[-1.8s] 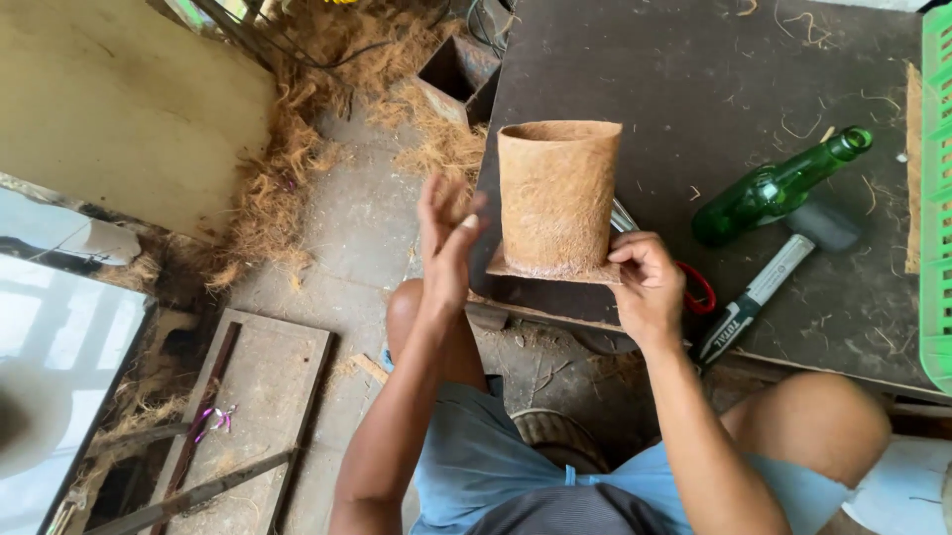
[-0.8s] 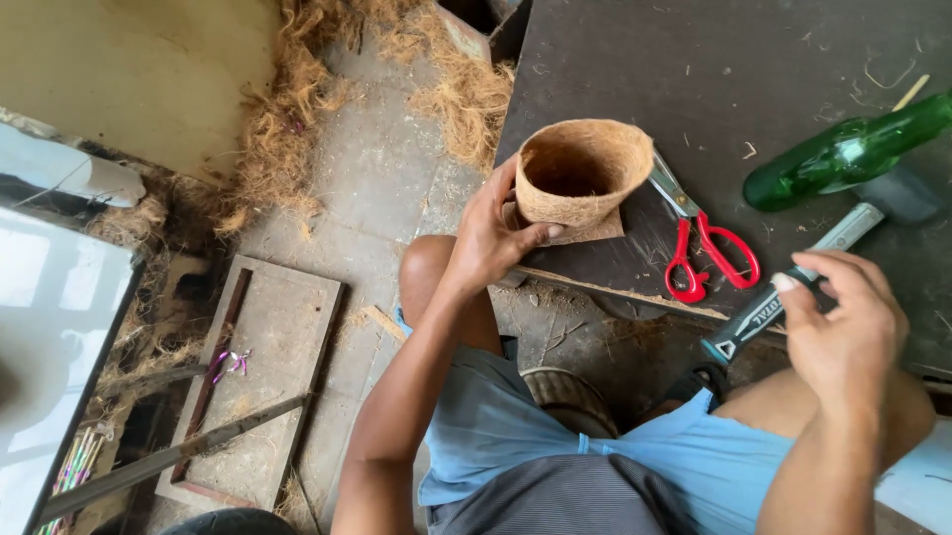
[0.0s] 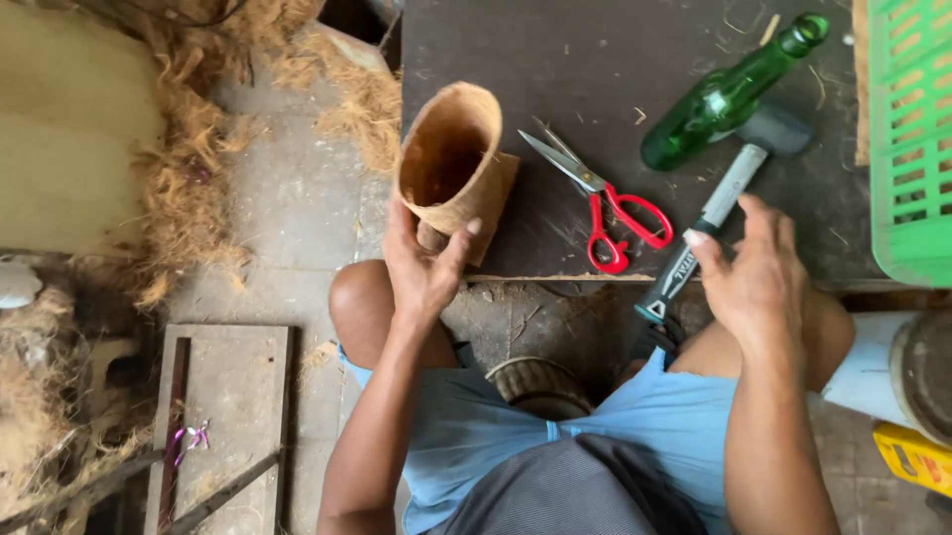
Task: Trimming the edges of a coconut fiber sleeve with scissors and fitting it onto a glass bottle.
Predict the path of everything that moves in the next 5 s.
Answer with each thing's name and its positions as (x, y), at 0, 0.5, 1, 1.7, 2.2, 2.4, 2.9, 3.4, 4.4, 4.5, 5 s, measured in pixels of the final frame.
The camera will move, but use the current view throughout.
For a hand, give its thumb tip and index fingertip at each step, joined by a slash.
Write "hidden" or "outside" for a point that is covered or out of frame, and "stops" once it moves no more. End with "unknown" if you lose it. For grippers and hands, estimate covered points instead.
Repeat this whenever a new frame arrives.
coconut fiber sleeve with square base: (454, 168) (452, 194) (467, 196) (458, 163) (419, 196) (461, 180) (472, 190) (478, 189) (464, 187) (472, 188) (472, 192)
black rubber mallet: (721, 201) (786, 268) (827, 310) (614, 259) (685, 306) (641, 292) (568, 249) (572, 252) (546, 310) (542, 315) (535, 325)
left hand: (476, 223)/(418, 163) (481, 267)/(390, 217) (457, 317)/(379, 256) (478, 210)/(410, 139) (448, 244)/(376, 175) (476, 234)/(423, 154) (488, 246)/(435, 171) (494, 251)/(430, 171) (476, 237)/(415, 164) (483, 233)/(422, 161) (489, 232)/(422, 167)

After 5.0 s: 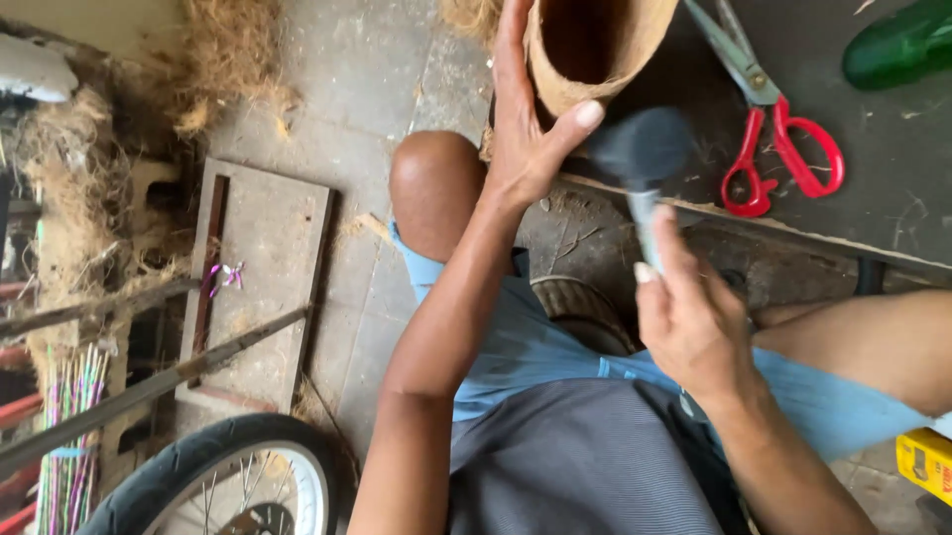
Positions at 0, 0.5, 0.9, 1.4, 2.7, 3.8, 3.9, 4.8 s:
coconut fiber sleeve with square base: (592, 48) outside (579, 2) outside (620, 29) (606, 73) (616, 67) (524, 62)
black rubber mallet: (656, 253) outside outside outside (635, 253) (801, 237) (841, 244) outside
red-handled scissors: (766, 101) (812, 74) (884, 130) outside outside stops
left hand: (600, 113)/outside (568, 108)/outside (576, 112)/outside (612, 92)/outside (588, 26)/outside (628, 155)/(535, 39) (634, 154)/(541, 37) (580, 119)/(454, 68)
right hand: (650, 273)/(666, 216) (723, 164)/(772, 141) (861, 224)/(887, 191) (923, 241)/(936, 189) (665, 239)/(633, 192) (727, 232)/(715, 167) (744, 233)/(749, 171) (794, 154)/(823, 97)

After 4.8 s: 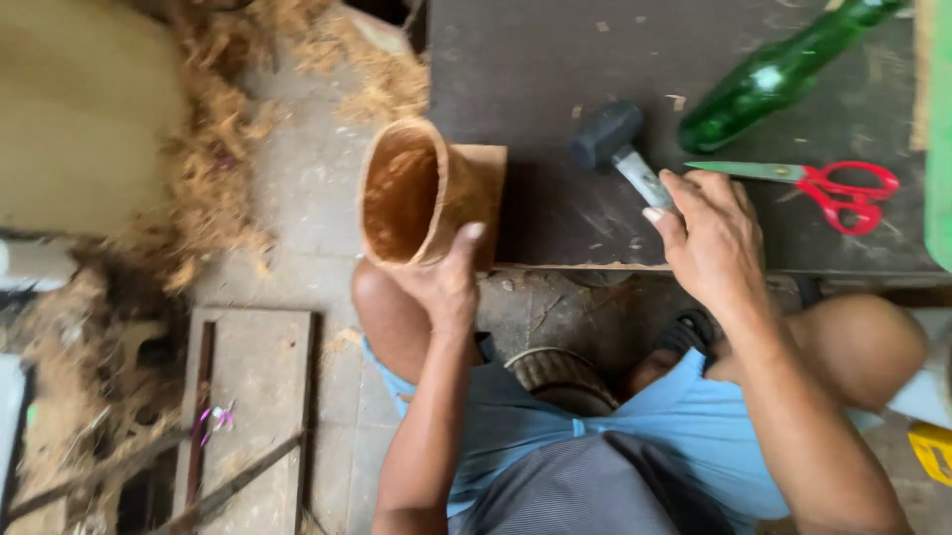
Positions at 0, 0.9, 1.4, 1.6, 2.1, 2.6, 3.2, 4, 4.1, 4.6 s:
coconut fiber sleeve with square base: (427, 196) (448, 214) (452, 227) (461, 228) (469, 229) (512, 247) (519, 249) (531, 255) (539, 258) (531, 267)
red-handled scissors: (803, 178) (773, 219) (624, 315) (584, 299) (580, 294) (594, 284) (592, 282) (593, 290) (599, 313) (609, 335)
left hand: (479, 225)/(378, 209) (495, 240)/(427, 219) (514, 246)/(456, 224) (526, 250)/(487, 234) (553, 258)/(492, 235) (577, 284)/(465, 252) (579, 283)/(547, 260) (582, 287)/(502, 259) (582, 283)/(497, 258) (591, 299)/(485, 264)
right hand: (656, 217)/(659, 176) (806, 277)/(811, 253) (633, 392)/(619, 348) (583, 362)/(584, 328) (578, 354)/(579, 327) (582, 328)/(585, 315) (580, 330)/(588, 322) (579, 333)/(589, 319) (581, 338)/(588, 324) (587, 346)/(591, 331)

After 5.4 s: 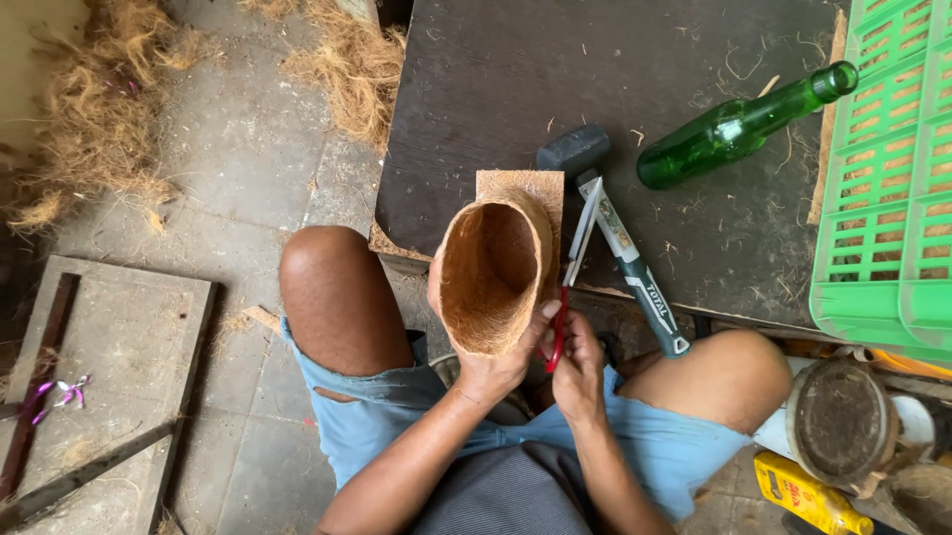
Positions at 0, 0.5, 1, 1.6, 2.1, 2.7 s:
coconut fiber sleeve with square base: (500, 265) (409, 205) (403, 193) (395, 194) (461, 211) (478, 217)
red-handled scissors: (568, 285) (602, 312) (517, 331) (555, 326) (523, 319) (530, 312)
left hand: (560, 301)/(445, 245) (448, 252)/(369, 216) (465, 236)/(355, 214) (453, 245)/(346, 204) (521, 259)/(403, 223) (535, 263)/(422, 231)
right hand: (545, 333)/(545, 321) (588, 374)/(583, 343) (524, 396)/(506, 362) (548, 387)/(538, 354) (516, 377)/(508, 349) (514, 371)/(514, 346)

